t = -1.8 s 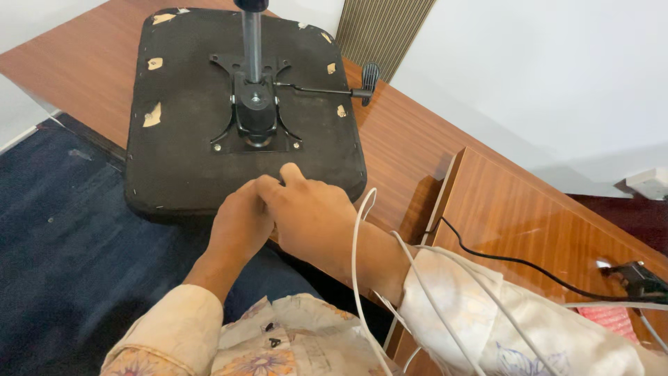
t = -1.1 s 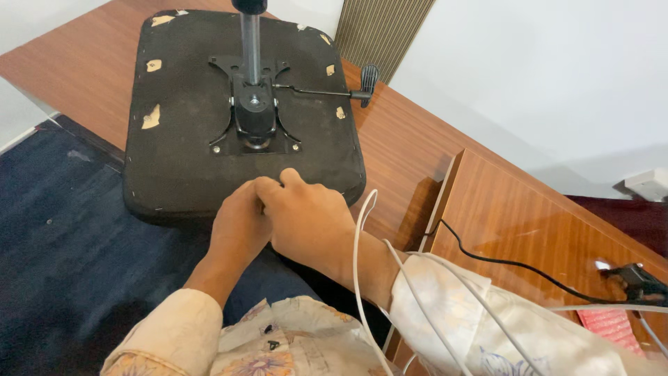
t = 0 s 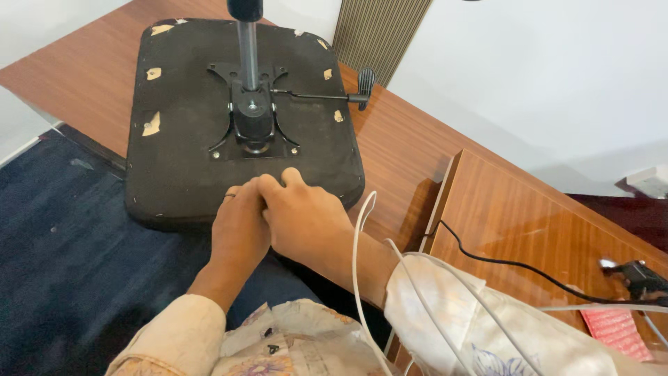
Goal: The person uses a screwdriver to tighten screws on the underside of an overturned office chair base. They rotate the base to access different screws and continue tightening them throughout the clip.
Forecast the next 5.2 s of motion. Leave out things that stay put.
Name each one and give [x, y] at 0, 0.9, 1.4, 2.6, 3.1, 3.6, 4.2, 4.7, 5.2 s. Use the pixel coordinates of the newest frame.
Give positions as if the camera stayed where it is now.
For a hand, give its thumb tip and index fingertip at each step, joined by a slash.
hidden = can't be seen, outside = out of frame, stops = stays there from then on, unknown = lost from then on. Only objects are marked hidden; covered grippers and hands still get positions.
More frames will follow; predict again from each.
left hand: [268, 204]/[265, 198] [266, 199]/[265, 193] [263, 201]/[265, 188] [264, 347]/[256, 323] [268, 315]/[261, 288] [273, 201]/[266, 197] [273, 197]/[274, 190] [272, 198]/[274, 188] [277, 201]/[275, 189]
right hand: [268, 215]/[270, 197] [272, 223]/[277, 199] [277, 216]/[271, 195] [249, 212]/[248, 183] [256, 209]/[264, 187] [257, 216]/[246, 190] [267, 214]/[254, 195] [266, 216]/[259, 192] [264, 219]/[266, 192]

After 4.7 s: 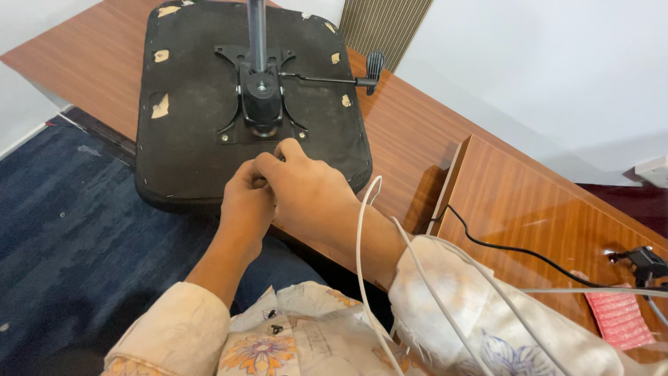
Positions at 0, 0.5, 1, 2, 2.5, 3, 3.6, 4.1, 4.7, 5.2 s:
black office chair: [258, 96] [264, 96] [269, 92] [275, 109] [288, 110] [283, 110] [279, 110] [277, 111] [284, 107] [281, 94]
black-handled screwdriver: hidden hidden [284, 173] [284, 237] [327, 221] [304, 238] [278, 239] [284, 242] [267, 219] [263, 209]
left hand: [279, 180]/[280, 170] [284, 183]/[282, 171] [212, 203]/[196, 186] [186, 200]/[179, 200] [238, 212]/[227, 188] [230, 202]/[229, 198] [233, 201]/[229, 195] [230, 201]/[226, 198] [255, 218]/[260, 196] [264, 211]/[265, 195]
right hand: [272, 197]/[266, 173] [271, 200]/[273, 173] [285, 184]/[301, 169] [304, 242]/[307, 252] [343, 231]/[346, 239] [322, 250]/[325, 249] [298, 256]/[304, 251] [300, 263]/[307, 257] [267, 242]/[275, 225] [238, 247]/[251, 212]

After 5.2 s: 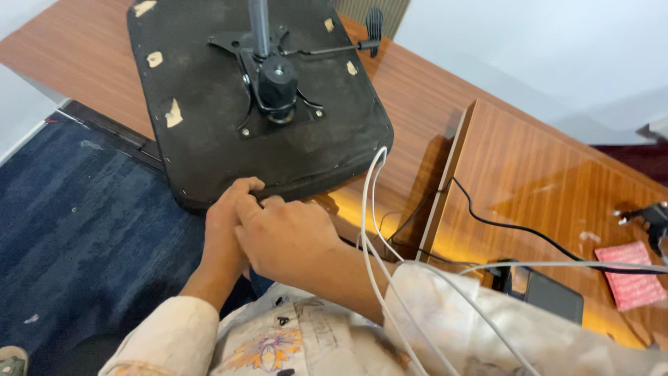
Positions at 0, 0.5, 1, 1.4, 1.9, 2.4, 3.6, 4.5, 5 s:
right hand: [241, 242]/[251, 206] [245, 239]/[252, 200] [257, 229]/[261, 206] [259, 212]/[257, 191] [268, 233]/[258, 194] [252, 215]/[272, 197] [256, 210]/[271, 192] [253, 215]/[265, 194] [257, 212]/[265, 192]

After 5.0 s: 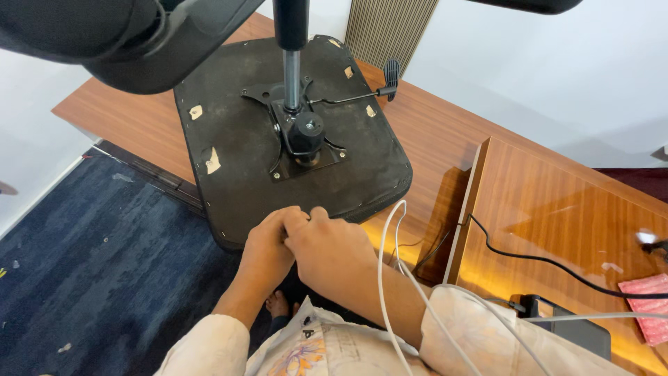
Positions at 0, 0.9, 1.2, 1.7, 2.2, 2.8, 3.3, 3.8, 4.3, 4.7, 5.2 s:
left hand: [301, 232]/[301, 215] [298, 234]/[301, 219] [300, 237]/[299, 215] [300, 245]/[301, 229] [304, 238]/[303, 229] [301, 236]/[302, 221] [300, 231]/[300, 219] [302, 238]/[300, 230] [302, 243]/[304, 230] [305, 241]/[306, 229] [301, 240]/[307, 223]
right hand: [295, 247]/[301, 228] [297, 250]/[295, 229] [287, 254]/[300, 236] [300, 274]/[295, 237] [302, 271]/[293, 237] [315, 270]/[301, 229] [291, 240]/[300, 221] [288, 240]/[304, 229] [285, 253]/[306, 239] [302, 276]/[296, 235] [312, 272]/[296, 235]

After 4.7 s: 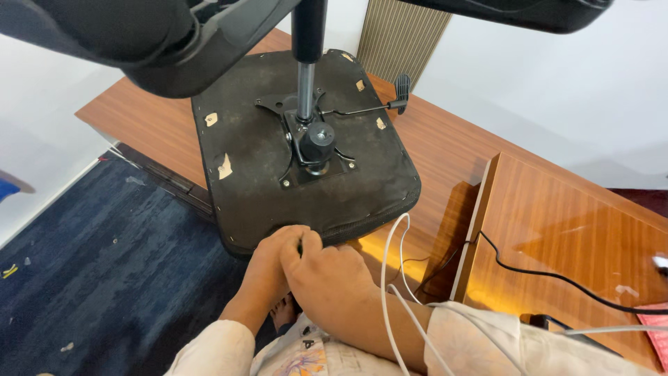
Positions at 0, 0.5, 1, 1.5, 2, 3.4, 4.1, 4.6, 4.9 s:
black-handled screwdriver: [300, 248] [303, 245] [313, 241] hidden hidden hidden [303, 237] hidden hidden
left hand: [309, 249]/[311, 237] [306, 248]/[312, 231] [301, 250]/[308, 233] [303, 242]/[311, 225] [300, 245]/[311, 227] [294, 246]/[308, 228] [300, 246]/[307, 231] [304, 246]/[309, 234] [308, 248]/[313, 240]
right hand: [305, 285]/[300, 243] [315, 281]/[301, 244] [314, 280]/[309, 242] [308, 259]/[311, 234] [300, 247]/[318, 239] [311, 269]/[302, 243] [309, 269]/[297, 245] [311, 272]/[305, 242] [303, 266]/[313, 249]

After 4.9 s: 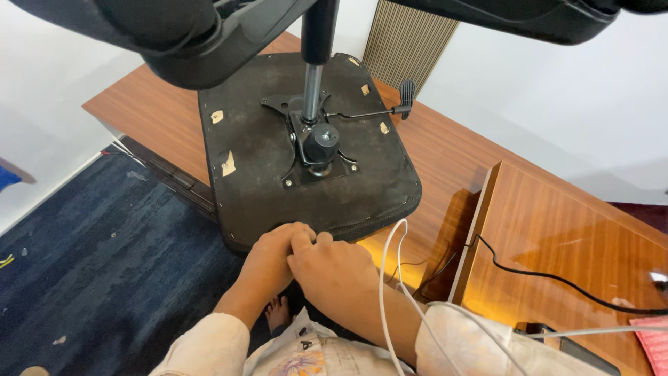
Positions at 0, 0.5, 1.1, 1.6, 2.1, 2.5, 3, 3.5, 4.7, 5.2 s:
black-handled screwdriver: hidden hidden hidden [318, 238] [314, 234] [311, 236] [307, 238] hidden [304, 238] hidden
left hand: [307, 249]/[311, 240] [306, 249]/[310, 242] [304, 251]/[310, 239] [296, 247]/[311, 231] stops
right hand: [301, 266]/[311, 249] [300, 266]/[310, 242] [303, 270]/[312, 246] [316, 268]/[312, 243] [320, 264]/[308, 242] [300, 257]/[306, 236] [300, 248]/[319, 238] stops

